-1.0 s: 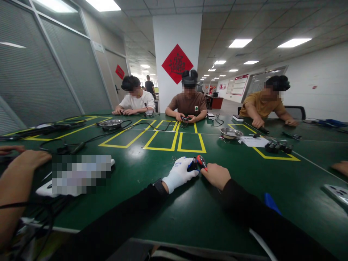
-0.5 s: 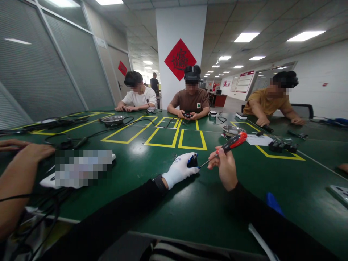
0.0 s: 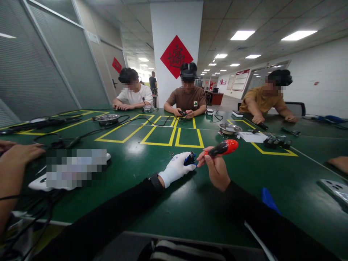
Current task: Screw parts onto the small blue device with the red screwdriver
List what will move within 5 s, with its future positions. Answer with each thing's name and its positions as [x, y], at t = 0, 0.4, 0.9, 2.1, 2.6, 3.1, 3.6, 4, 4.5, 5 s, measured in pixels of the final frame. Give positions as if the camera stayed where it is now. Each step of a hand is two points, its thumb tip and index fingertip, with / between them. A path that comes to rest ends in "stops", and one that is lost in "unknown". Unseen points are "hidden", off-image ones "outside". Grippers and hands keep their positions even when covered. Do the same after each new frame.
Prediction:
red and black screwdriver: [216, 151] [219, 150] [220, 148] stops
right hand: [207, 155]/[204, 152] [209, 154]/[206, 151] [211, 153]/[208, 149] stops

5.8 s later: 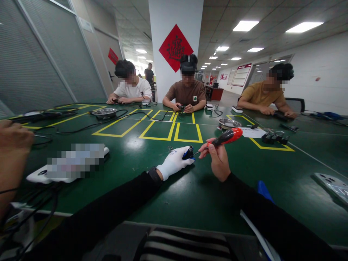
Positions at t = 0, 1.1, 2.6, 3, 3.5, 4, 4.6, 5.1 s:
red and black screwdriver: [220, 140] [215, 141] [217, 135] [221, 139] [220, 140] [223, 144] [227, 145] [219, 149]
left hand: [194, 160]/[194, 151] [194, 158]/[192, 158] [197, 161]/[193, 161] [197, 160]/[194, 160] [196, 160]/[195, 160] [196, 160]/[194, 158] [195, 162]/[196, 147] [196, 163]/[193, 143]
right hand: [211, 144]/[209, 142] [202, 147]/[205, 145] [214, 139]/[210, 132] [209, 141]/[210, 141] [206, 144]/[207, 144] [210, 147]/[206, 144] [222, 141]/[222, 144] [216, 144]/[218, 149]

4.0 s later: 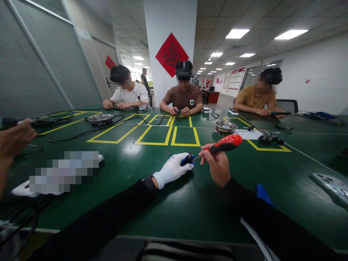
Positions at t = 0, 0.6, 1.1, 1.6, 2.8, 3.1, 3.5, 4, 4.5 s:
red and black screwdriver: [219, 147] [224, 148] [215, 153] [216, 152] [208, 148] [204, 148] [196, 150] [193, 151] [192, 152]
left hand: [193, 165]/[191, 163] [192, 166]/[193, 151] [193, 167]/[189, 147] [189, 164]/[187, 146] [165, 147]/[167, 142] [168, 147]/[166, 141] [168, 148]/[166, 141] stops
right hand: [206, 151]/[202, 149] [218, 144]/[219, 147] [212, 147]/[215, 152] [217, 146]/[215, 151] [209, 144]/[207, 148] [207, 147]/[207, 146] [201, 148]/[200, 148] [199, 150]/[198, 149] [198, 150]/[196, 151]

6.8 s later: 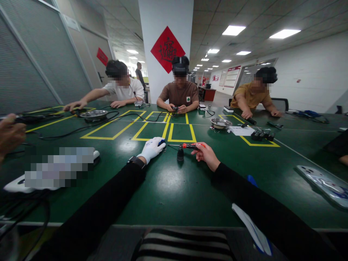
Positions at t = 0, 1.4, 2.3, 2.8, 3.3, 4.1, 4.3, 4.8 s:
red and black screwdriver: [189, 146] [189, 144] [192, 152] stops
left hand: [165, 144]/[165, 140] [163, 136]/[164, 141] [173, 141]/[169, 146] [179, 145]/[178, 149] [186, 149]/[185, 155] [187, 150]/[186, 158] [186, 149]/[184, 155] [184, 148]/[186, 154]
right hand: [196, 145]/[195, 146] [197, 147]/[196, 143] [196, 156]/[198, 153] [195, 152]/[196, 150] [185, 157]/[190, 159] [188, 158]/[191, 161] [187, 156]/[188, 157] [190, 152]/[190, 152]

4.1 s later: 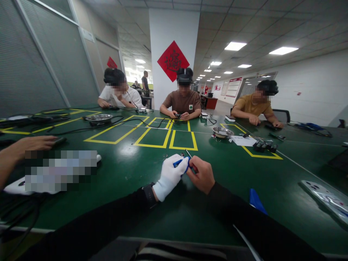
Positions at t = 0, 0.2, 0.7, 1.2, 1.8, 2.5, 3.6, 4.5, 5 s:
red and black screwdriver: [193, 163] [192, 163] [193, 162] [194, 160] [192, 159] [191, 158] [206, 151] [218, 154] [217, 151]
small dark device: [183, 164] [182, 164] [181, 166] [180, 161] [182, 160] [182, 161] [186, 162] [188, 160] [189, 160]
left hand: [189, 160]/[187, 167] [187, 158]/[186, 164] [186, 157]/[187, 163] [185, 165]/[182, 142] [186, 169]/[187, 157] [187, 170]/[187, 157] [189, 169]/[189, 159] [196, 171]/[190, 148] [194, 168]/[196, 155]
right hand: [189, 168]/[192, 170] [189, 165]/[189, 166] [191, 162]/[191, 161] [191, 161]/[191, 161] [189, 165]/[188, 166] [189, 166]/[187, 166] [201, 151]/[202, 153] [223, 136]/[223, 142] [217, 136]/[216, 142]

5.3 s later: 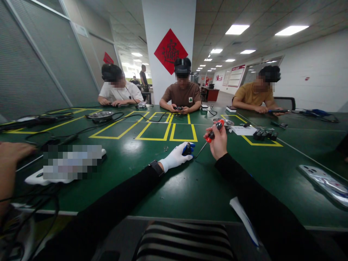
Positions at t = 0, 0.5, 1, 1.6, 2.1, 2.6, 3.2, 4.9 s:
red and black screwdriver: [213, 134] [206, 137] [210, 132] [205, 134] [215, 135] [213, 134] [208, 137] hidden
right hand: [214, 126]/[216, 124] [200, 134]/[201, 136] [203, 134]/[209, 128] [197, 136]/[199, 139] [214, 128]/[216, 129] [201, 135]/[206, 128] [198, 138]/[200, 133] unknown

